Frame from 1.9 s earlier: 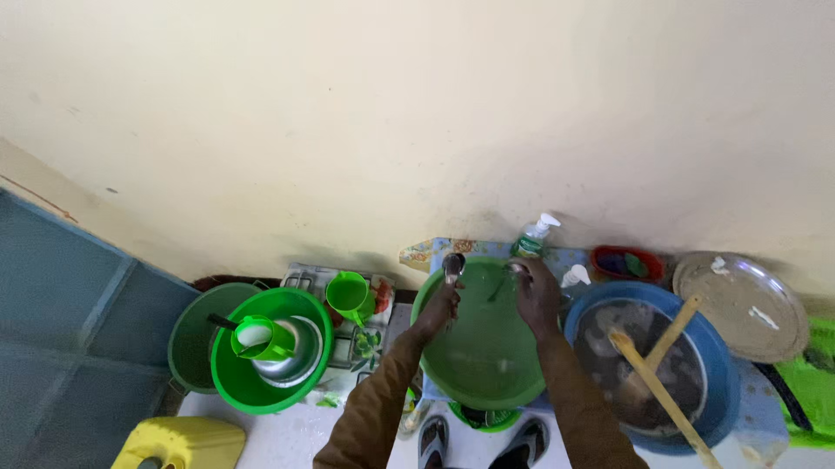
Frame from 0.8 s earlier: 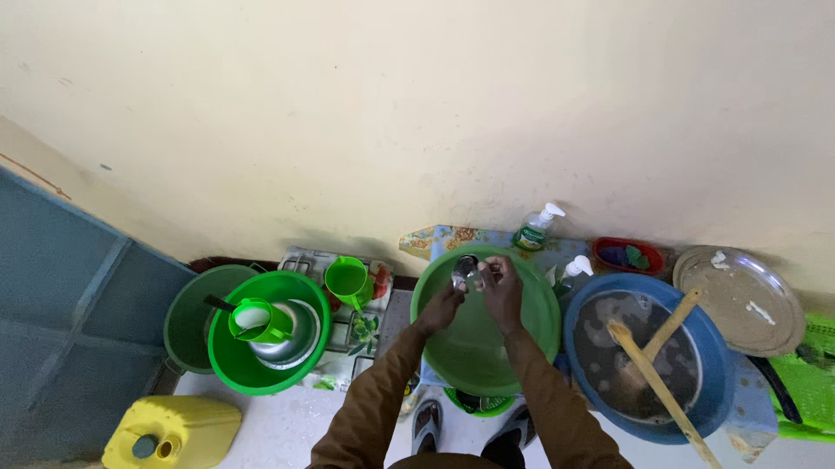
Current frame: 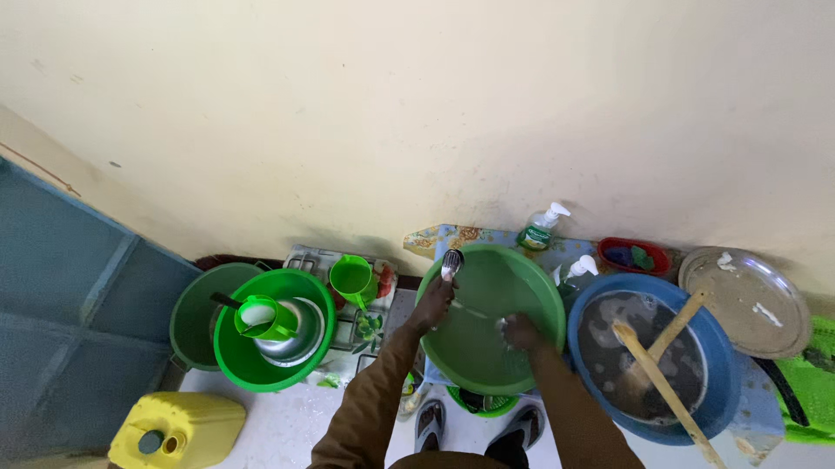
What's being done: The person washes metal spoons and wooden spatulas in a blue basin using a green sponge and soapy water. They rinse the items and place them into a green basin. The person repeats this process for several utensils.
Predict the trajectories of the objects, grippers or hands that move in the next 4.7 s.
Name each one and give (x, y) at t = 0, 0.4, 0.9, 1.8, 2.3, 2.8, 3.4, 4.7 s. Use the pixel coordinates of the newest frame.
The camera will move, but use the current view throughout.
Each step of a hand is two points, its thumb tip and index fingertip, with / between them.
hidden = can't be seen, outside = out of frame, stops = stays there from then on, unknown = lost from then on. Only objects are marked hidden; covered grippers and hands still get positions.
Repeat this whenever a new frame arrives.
bunch of metal spoons: (447, 276) (444, 278) (446, 273) (468, 277) (473, 285) (465, 292) (456, 294) (509, 261)
metal spoon: (481, 315) (499, 299) (504, 285) (475, 273) hidden hidden hidden hidden
left hand: (449, 274)/(458, 288) (447, 279)/(455, 282) (450, 281)/(456, 274) (477, 280)/(475, 289) (475, 284)/(481, 289) (468, 284)/(471, 294) (464, 277)/(469, 293) (466, 266)/(473, 278)
right hand: (498, 318)/(499, 319) (509, 283)/(504, 282) (525, 287)/(520, 272) (474, 264)/(481, 261) (477, 265)/(477, 251) (473, 265)/(468, 254) (472, 265)/(457, 251) (534, 236)/(531, 229)

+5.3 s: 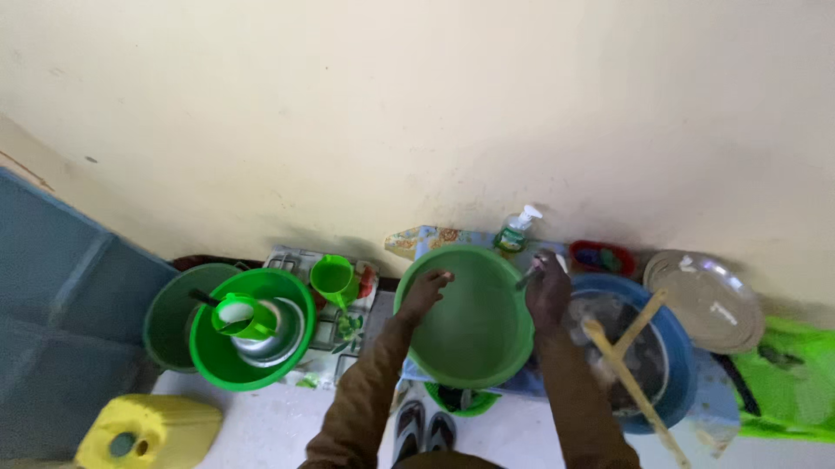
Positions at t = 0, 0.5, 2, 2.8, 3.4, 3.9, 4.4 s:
bunch of metal spoons: (528, 275) (507, 280) (253, 300) (241, 302) (244, 314) (258, 314) (261, 315)
left hand: (451, 273)/(453, 279) (467, 279)/(471, 276) (220, 341)/(210, 328) (234, 326)/(236, 324) (232, 327)/(230, 322) (233, 322)/(228, 314) (222, 326)/(216, 302)
right hand: (539, 259)/(533, 253) (522, 264)/(518, 257) (254, 281)/(262, 276) (246, 291)/(246, 283) (251, 310)/(248, 307) (274, 320)/(266, 305) (288, 314)/(287, 301)

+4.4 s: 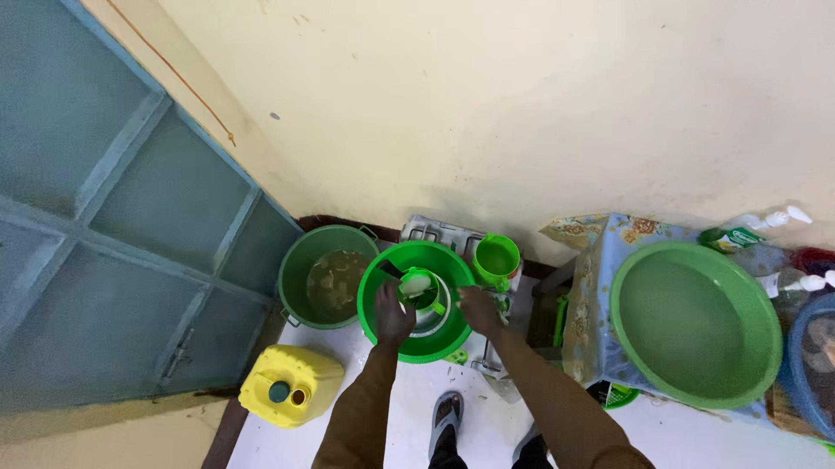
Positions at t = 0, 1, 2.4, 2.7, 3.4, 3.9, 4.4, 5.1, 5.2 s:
long wooden spatula: outside outside outside (833, 399) (747, 395) (768, 395) (756, 399) (770, 398) (771, 399)
left hand: (407, 306)/(401, 281) (581, 345)/(581, 345) (771, 384)/(763, 378) (765, 381)/(747, 371) (759, 378)/(740, 363) (767, 378)/(745, 356) (746, 384)/(729, 357) (754, 382)/(741, 358) (756, 381)/(744, 359)
right hand: (457, 298)/(453, 284) (635, 351)/(627, 347) (789, 363)/(778, 357) (716, 360)/(717, 344) (702, 354)/(695, 344) (727, 387)/(709, 376) (740, 356)/(735, 343) (763, 408)/(721, 382) (699, 387)/(689, 364)

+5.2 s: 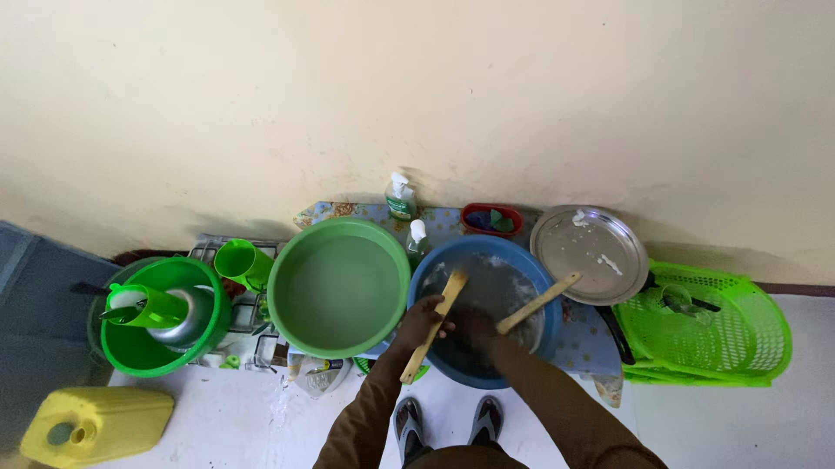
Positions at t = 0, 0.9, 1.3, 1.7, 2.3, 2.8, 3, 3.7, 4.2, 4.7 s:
long wooden spatula: (433, 327) (442, 332) (444, 326) (437, 319) (436, 304) (429, 310) stops
broad wooden spoon: (535, 305) (535, 305) (535, 305) (535, 305) (535, 305) (500, 265) (477, 265) (498, 350) (485, 294) (463, 297)
green sponge: (500, 221) (500, 221) (500, 221) (498, 209) (518, 257) (513, 302) (505, 302) (510, 298) (510, 261) (479, 264)
left hand: (445, 315)/(446, 299) (449, 308)/(447, 294) (458, 319)/(456, 303) (448, 327)/(447, 301) (465, 317)/(471, 293) (480, 306)/(484, 296) (479, 297)/(477, 295) (491, 327)/(490, 282) (483, 318)/(487, 314) (476, 321)/(475, 296)
right hand: (456, 334)/(452, 316) (469, 279)/(462, 276) (482, 222)/(481, 218) (492, 209)/(500, 215) (537, 249)/(538, 247) (529, 293)/(530, 293) (522, 294)/(528, 296) (500, 293)/(498, 298) (497, 262)/(511, 247) (458, 288)/(466, 260)

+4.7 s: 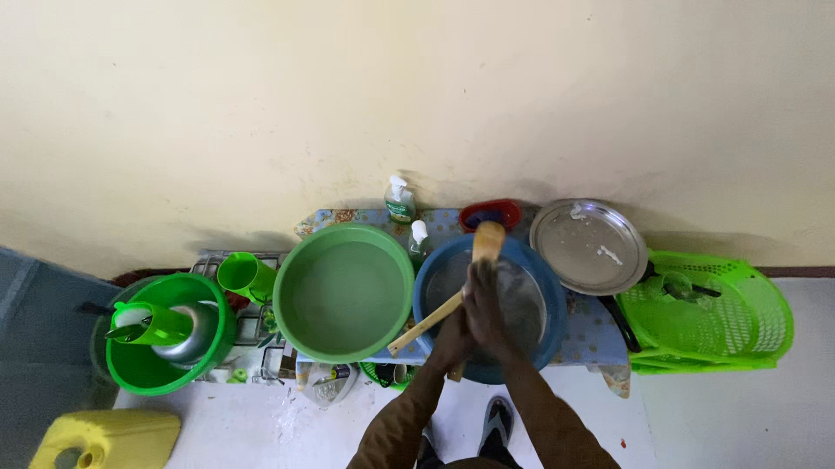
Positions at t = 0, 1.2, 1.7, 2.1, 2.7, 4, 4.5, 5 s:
green sponge: (483, 264) (488, 243) (467, 265) (480, 240) (473, 250) (463, 278) (468, 277) (462, 263)
left hand: (483, 321)/(480, 296) (478, 300)/(485, 328) (462, 288)/(473, 311) (469, 299)/(475, 326) (469, 286)/(479, 304) (467, 295)/(472, 313) (468, 307)/(471, 311) (466, 315)/(464, 299)
right hand: (464, 289)/(469, 261) (497, 234)/(491, 244) (482, 252)/(474, 263) (489, 237)/(485, 241) (481, 244)/(470, 254) (465, 257)/(463, 272) (467, 266)/(471, 276) (462, 243)/(464, 256)

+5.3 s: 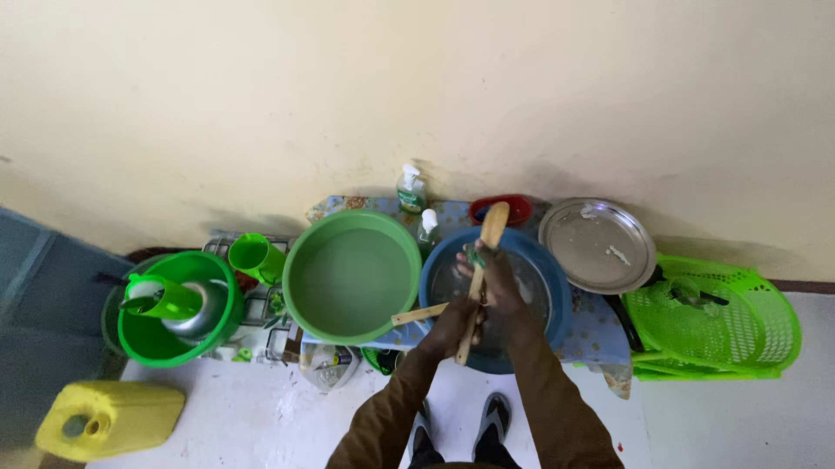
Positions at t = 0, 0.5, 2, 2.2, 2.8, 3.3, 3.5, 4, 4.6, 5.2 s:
broad wooden spoon: (478, 281) (477, 277) (475, 277) (480, 283) (488, 290) (475, 295) (480, 296) (475, 295) (471, 291) (478, 307)
green sponge: (475, 255) (473, 277) (477, 266) (489, 236) (509, 221) (491, 258) (503, 242) (493, 253) (482, 262) (510, 239)
left hand: (476, 295)/(487, 301) (479, 285)/(484, 299) (484, 306)/(470, 311) (491, 305)/(486, 297) (488, 326)/(482, 319) (484, 300)/(491, 321) (485, 304)/(490, 322) (481, 301)/(487, 314) (481, 298)/(482, 312) (488, 320)/(490, 320)
right hand: (474, 245)/(470, 246) (471, 262)/(469, 275) (469, 266)/(479, 263) (485, 238)/(499, 227) (497, 221)/(499, 226) (465, 246)/(479, 268) (487, 228)/(478, 242) (483, 237)/(490, 238) (470, 248)/(469, 247) (494, 236)/(484, 239)

